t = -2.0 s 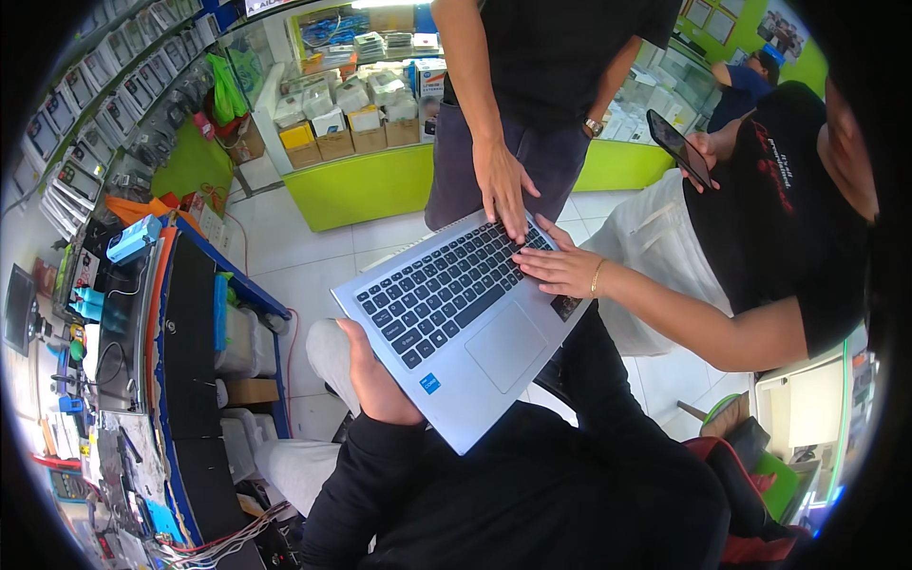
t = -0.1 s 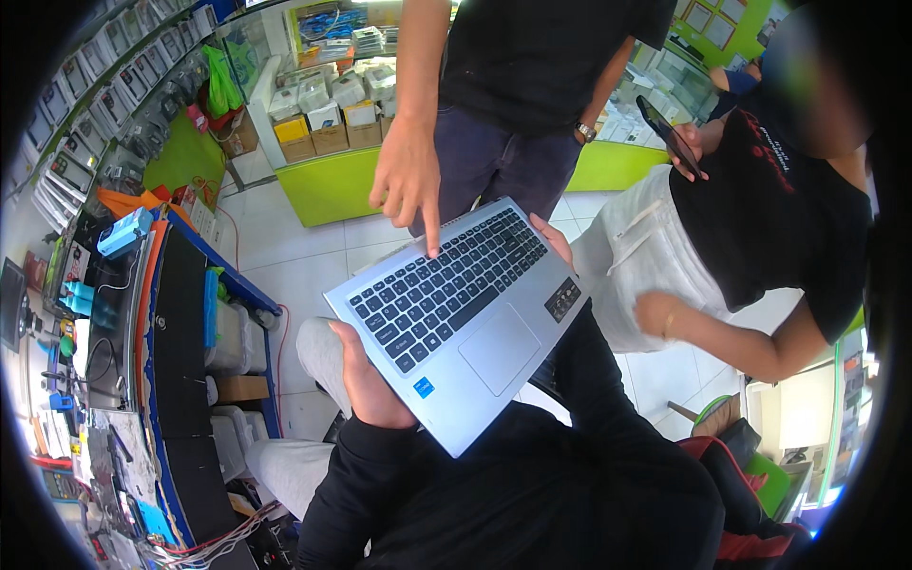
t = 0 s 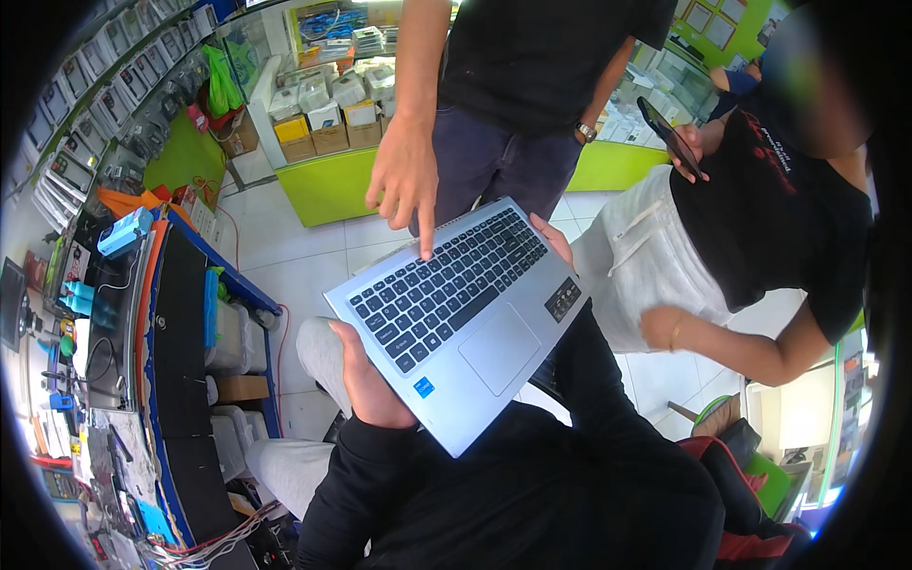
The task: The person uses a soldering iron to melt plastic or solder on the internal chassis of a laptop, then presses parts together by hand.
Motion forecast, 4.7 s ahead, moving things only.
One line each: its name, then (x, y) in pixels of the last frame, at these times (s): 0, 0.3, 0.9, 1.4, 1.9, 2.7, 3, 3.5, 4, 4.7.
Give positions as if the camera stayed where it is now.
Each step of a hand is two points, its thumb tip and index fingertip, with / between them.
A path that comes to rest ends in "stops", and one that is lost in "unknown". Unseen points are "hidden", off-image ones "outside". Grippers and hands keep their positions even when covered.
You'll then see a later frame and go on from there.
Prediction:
silver laptop top case with keyboard: (459, 313) (456, 314) (458, 299) (407, 343) (298, 547) (285, 514) (278, 519) (296, 508) (269, 543) (264, 558)
left hand: (334, 319)/(390, 287) (328, 321)/(384, 288) (358, 318)/(379, 299) (288, 515)/(288, 474) outside outside outside outside outside outside
right hand: (531, 217)/(507, 226) (529, 217)/(504, 225) (529, 184)/(507, 192) (554, 230)/(524, 232) (275, 536)/(254, 541) (259, 483)/(247, 488) (242, 489)/(234, 479) (244, 490)/(245, 483) outside unknown

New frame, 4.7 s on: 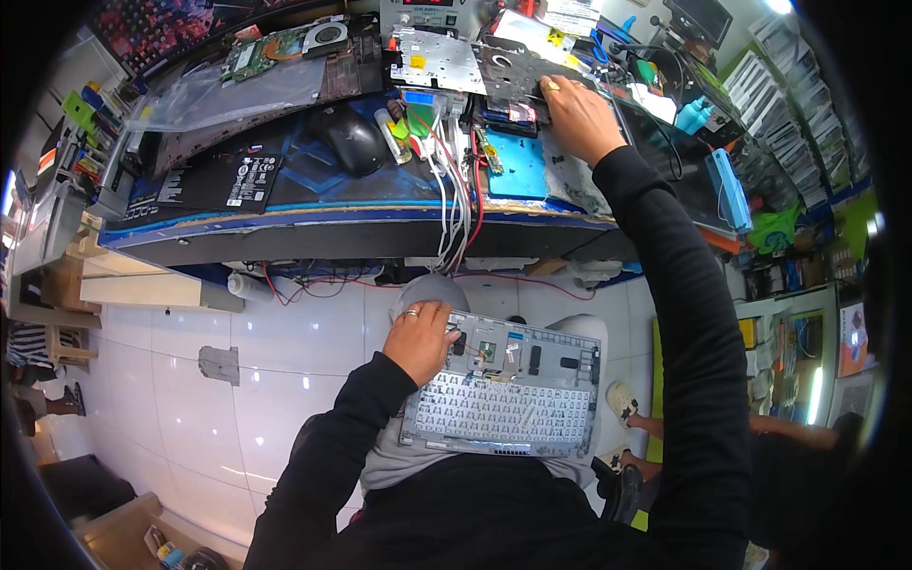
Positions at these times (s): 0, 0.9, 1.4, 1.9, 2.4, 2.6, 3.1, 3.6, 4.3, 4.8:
metal keyboard backplate with black film: (492, 68) (517, 163) (553, 361) (553, 388) (532, 395) (531, 394) (536, 396) (548, 378) (629, 379) (658, 375)
left hand: (453, 335)/(447, 307) (467, 336)/(459, 311) (535, 386)/(535, 368) (525, 380)/(531, 368) (516, 375)/(522, 370) (515, 373)/(522, 369) (524, 378)/(526, 371) (538, 386)/(537, 374) (601, 464)/(601, 435) (502, 410)/(498, 390)
right hand: (556, 103)/(551, 92) (637, 211)/(639, 183) (653, 398)/(658, 384) (677, 405)/(665, 403) (659, 401)/(646, 397) (658, 396)/(644, 393) (666, 400)/(653, 396) (696, 393)/(670, 390) (677, 405)/(673, 390) (685, 407)/(679, 392)

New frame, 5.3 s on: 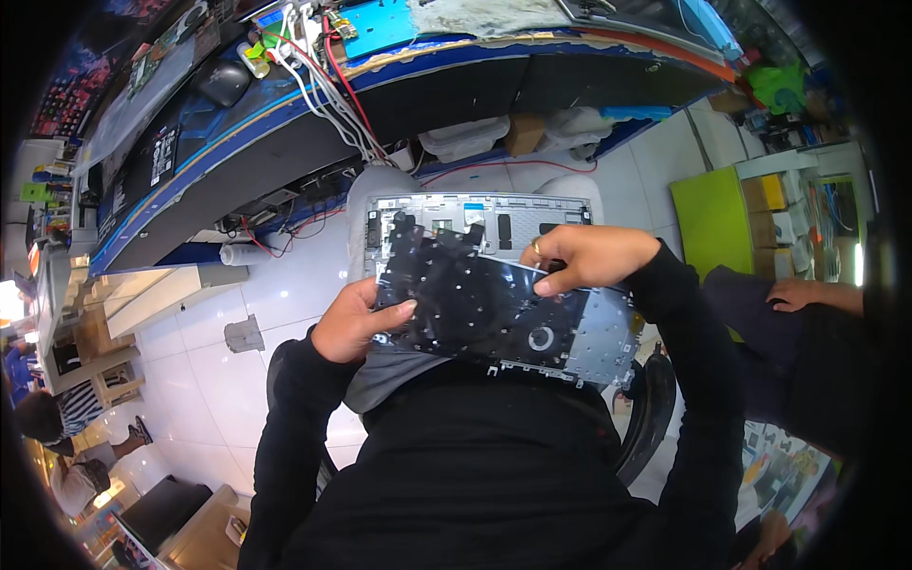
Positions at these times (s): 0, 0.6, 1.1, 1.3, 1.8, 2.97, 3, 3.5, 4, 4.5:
metal keyboard backplate with black film: (499, 309) (505, 293) (572, 284) (559, 297) (535, 318) (476, 320) (473, 319) (456, 306) (468, 299) (480, 299)
left hand: (410, 307)/(420, 288) (409, 314)/(418, 296) (366, 289)/(372, 260) (397, 285)/(406, 259) (430, 265)/(442, 245) (405, 247)/(397, 230) (401, 247)/(393, 230) (387, 252)/(378, 237) (405, 244)/(395, 231) (423, 244)/(414, 229)
right hand: (537, 297)/(523, 281) (622, 291)/(610, 277) (673, 309)/(667, 292) (662, 311)/(653, 298) (638, 310)/(628, 297) (585, 312)/(576, 299) (582, 313)/(574, 300) (563, 306)/(556, 292) (573, 296)/(566, 281) (581, 295)/(571, 286)

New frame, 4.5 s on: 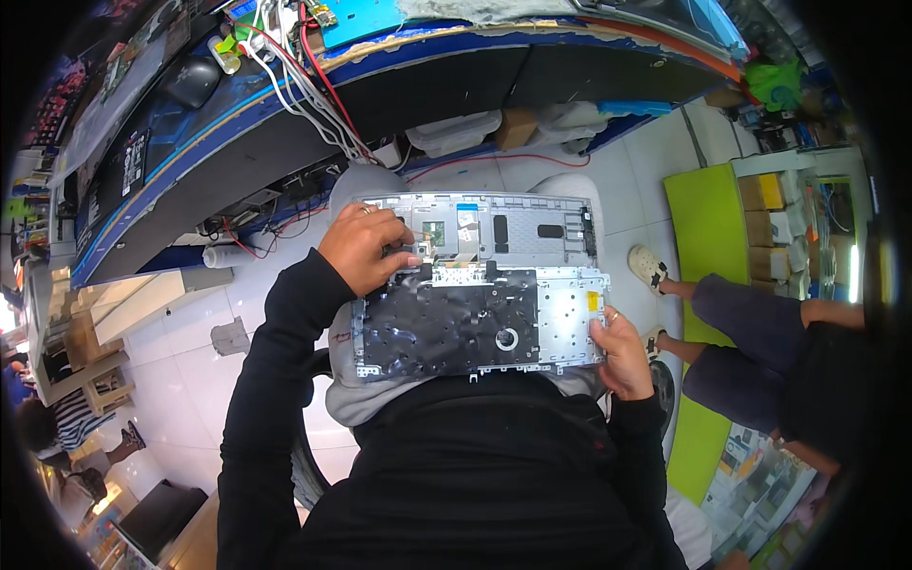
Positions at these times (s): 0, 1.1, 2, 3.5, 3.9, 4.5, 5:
silver laptop top case with keyboard: (475, 271) (452, 283) (436, 289) (434, 287) (438, 284) stops
metal keyboard backplate with black film: (479, 322) (458, 328) (447, 325) (445, 326) (456, 345) (450, 326) (446, 325)
left hand: (415, 265)/(404, 247) (330, 294)/(328, 289) (326, 302)/(318, 297) (319, 295)/(316, 294) stops
right hand: (591, 318)/(579, 307) (573, 329)/(562, 314) (565, 328)/(558, 314) (562, 327)/(554, 313) (574, 343)/(564, 331) (566, 329)/(557, 319) (562, 325)/(555, 313)

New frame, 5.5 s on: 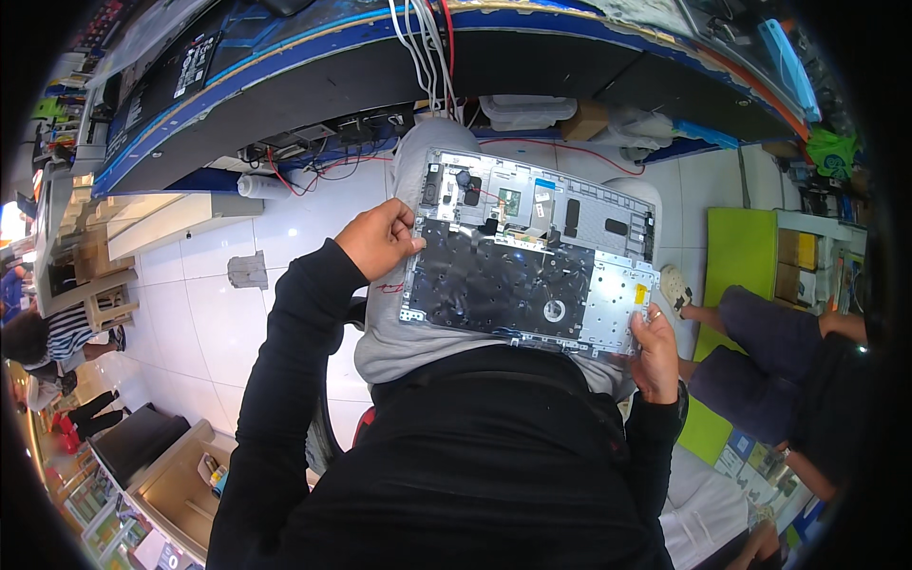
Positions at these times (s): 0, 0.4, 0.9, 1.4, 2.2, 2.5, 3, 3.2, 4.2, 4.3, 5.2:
silver laptop top case with keyboard: (532, 245) (531, 246) (531, 244) (532, 243) (528, 243) (527, 241) (545, 239) (554, 236) (575, 241) (577, 242) (581, 246)
metal keyboard backplate with black film: (527, 288) (529, 287) (527, 285) (528, 281) (526, 276) (525, 275) (542, 274) (549, 271) (560, 274) (560, 275) (578, 274)
left hand: (419, 244)/(407, 230) (419, 243)/(408, 228) (418, 241)/(407, 226) (421, 240)/(408, 225) (420, 241)/(405, 226) (421, 239)/(404, 224) (460, 229)/(462, 207) (485, 224)/(493, 200) (523, 196)/(529, 195) (527, 197)/(532, 194) (513, 233)/(520, 217)
right hand: (637, 309)/(629, 299) (637, 309)/(630, 297) (637, 311)/(628, 298) (638, 307)/(630, 295) (634, 305)/(632, 296) (628, 304)/(631, 295) (640, 301)/(646, 293) (644, 300)/(650, 293) (653, 297)/(660, 289) (651, 298)/(658, 290) (657, 305)/(672, 294)

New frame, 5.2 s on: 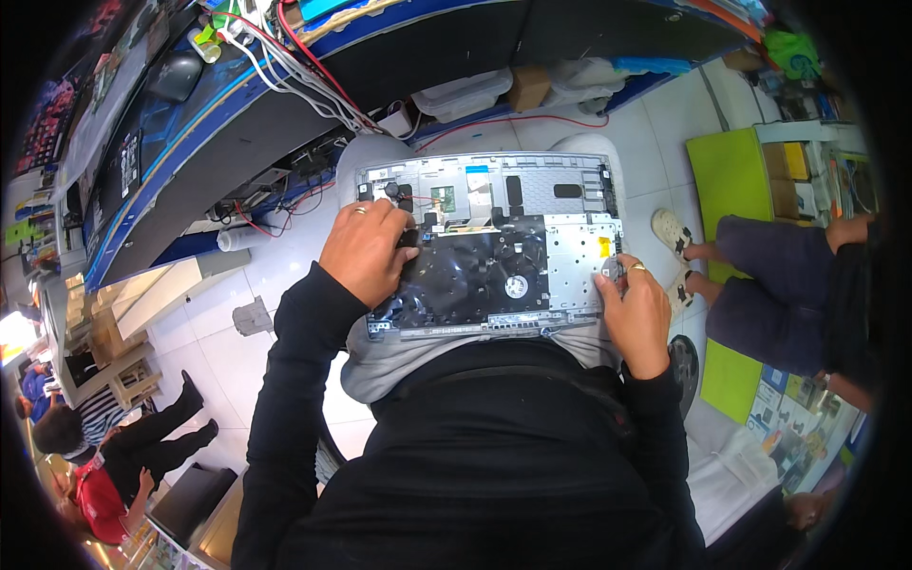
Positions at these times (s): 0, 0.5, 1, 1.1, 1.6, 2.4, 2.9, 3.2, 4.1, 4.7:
silver laptop top case with keyboard: (487, 239) (512, 237) (536, 241) (536, 240) (543, 236) (574, 231) (574, 217) stops
metal keyboard backplate with black film: (492, 271) (512, 268) (538, 269) (538, 268) (544, 265) (574, 257) (576, 242) stops
left hand: (407, 249)/(407, 231) (466, 290)/(468, 265) (492, 300)/(498, 267) (492, 298)/(498, 265) (499, 295)/(508, 261) (542, 277)/(555, 247) (612, 257)/(624, 212) (621, 257)/(634, 217) (622, 252)/(638, 223) (623, 254)/(637, 225)
right hand: (604, 279)/(623, 260) (621, 275)/(634, 260) (640, 291)/(644, 269) (638, 292)/(642, 270) (642, 295)/(648, 274) (658, 267)/(662, 254) (649, 225)/(654, 221) (645, 221)/(650, 217) (652, 224)/(652, 218) (658, 260)/(656, 248)

